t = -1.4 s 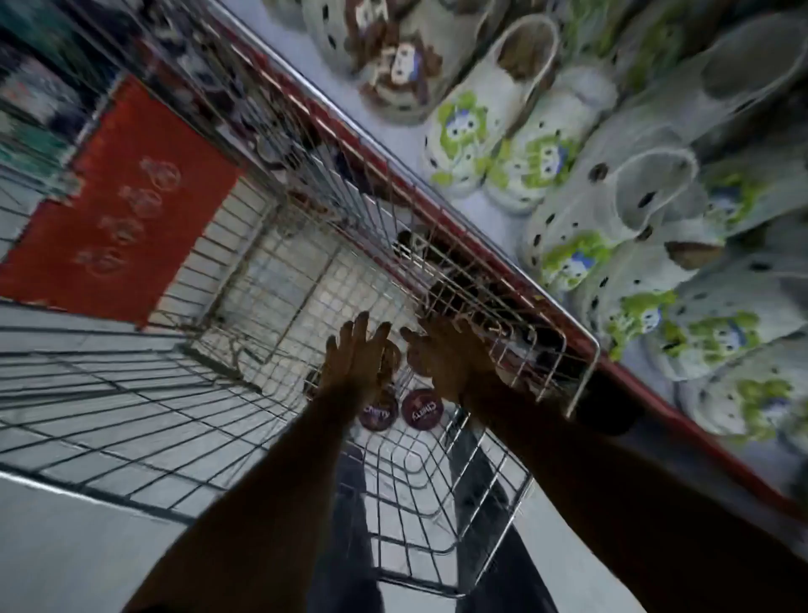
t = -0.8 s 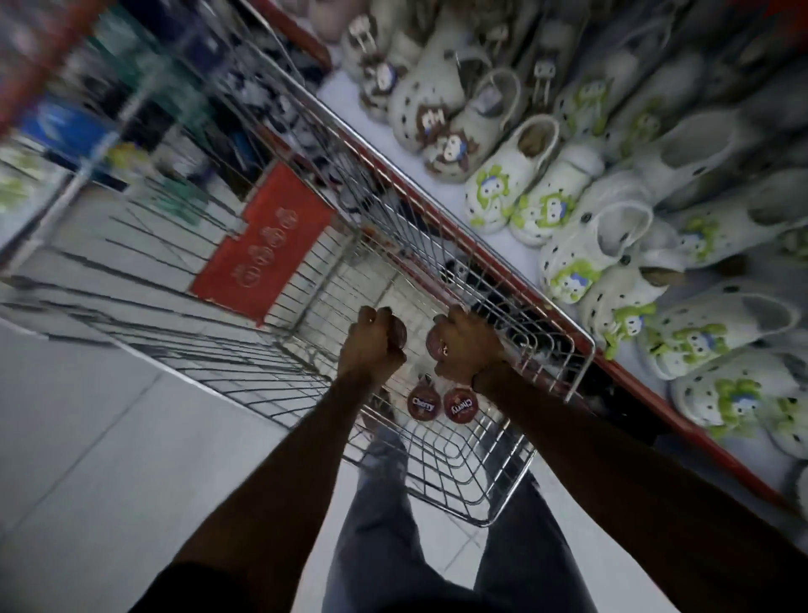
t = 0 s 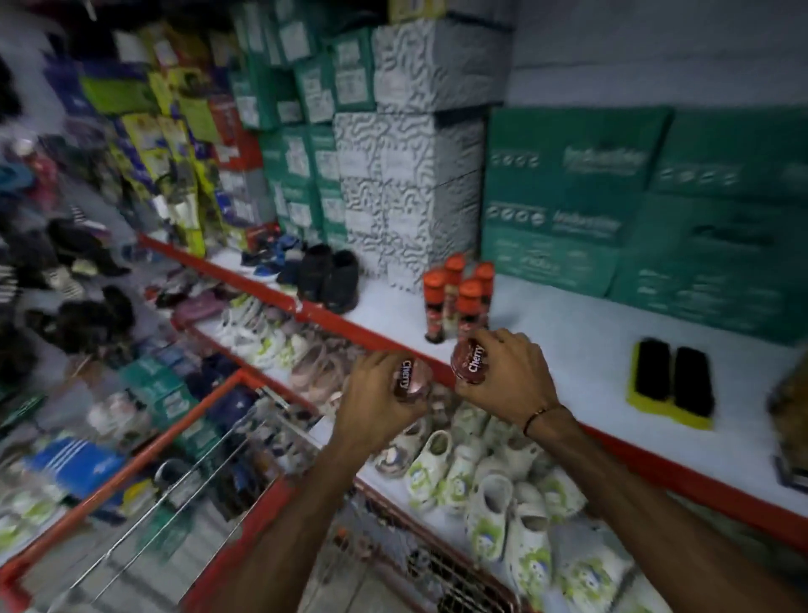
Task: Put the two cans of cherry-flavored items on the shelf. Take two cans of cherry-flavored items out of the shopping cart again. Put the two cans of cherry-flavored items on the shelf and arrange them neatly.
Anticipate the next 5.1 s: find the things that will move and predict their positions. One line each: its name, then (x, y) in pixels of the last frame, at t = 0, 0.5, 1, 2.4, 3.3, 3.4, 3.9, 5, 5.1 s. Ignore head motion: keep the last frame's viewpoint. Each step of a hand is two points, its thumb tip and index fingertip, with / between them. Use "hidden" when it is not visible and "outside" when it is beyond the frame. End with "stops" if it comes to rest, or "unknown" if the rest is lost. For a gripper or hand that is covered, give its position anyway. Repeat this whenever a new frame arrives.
round dark red Cherry tin: (412, 379) (543, 359) (561, 331) hidden (552, 330) stops
round dark red Cherry tin: (470, 360) (576, 370) (586, 342) hidden (592, 344) stops
round dark red Cherry tin: hidden hidden hidden hidden (386, 383) (444, 367) (548, 362) (550, 353) (550, 354)
round dark red Cherry tin: hidden hidden hidden hidden (452, 379) (516, 367) (585, 379) (584, 369) (583, 369)
left hand: (423, 402)/(415, 367) (552, 369)/(553, 364) (562, 342)/(563, 333) outside (409, 406)/(393, 362) (456, 391)/(445, 347) (539, 374)/(554, 371) (542, 338)/(560, 328) (542, 340)/(560, 331)
right hand: (449, 383)/(468, 342) (567, 374)/(591, 360) (580, 349)/(599, 334) outside (440, 405)/(464, 360) (495, 387)/(520, 349) (575, 382)/(605, 395) (592, 355)/(591, 340) (591, 355)/(592, 341)

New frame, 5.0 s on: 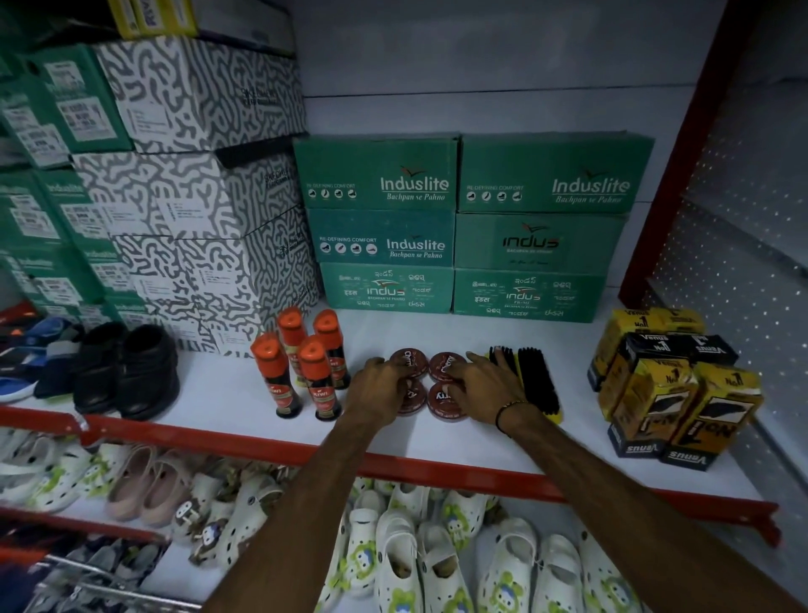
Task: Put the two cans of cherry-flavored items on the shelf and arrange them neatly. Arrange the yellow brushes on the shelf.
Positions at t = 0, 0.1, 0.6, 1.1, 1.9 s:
yellow brush with black bristles: (504, 364) (504, 364) (504, 364) (504, 364) (493, 380)
left hand: (399, 381)/(414, 364) (400, 382)/(415, 366) (401, 382)/(411, 370) (401, 383)/(413, 367) (507, 424)/(512, 378)
right hand: (448, 385)/(444, 367) (447, 384)/(446, 368) (447, 386)/(446, 370) (450, 385)/(446, 368) (544, 419)/(520, 376)

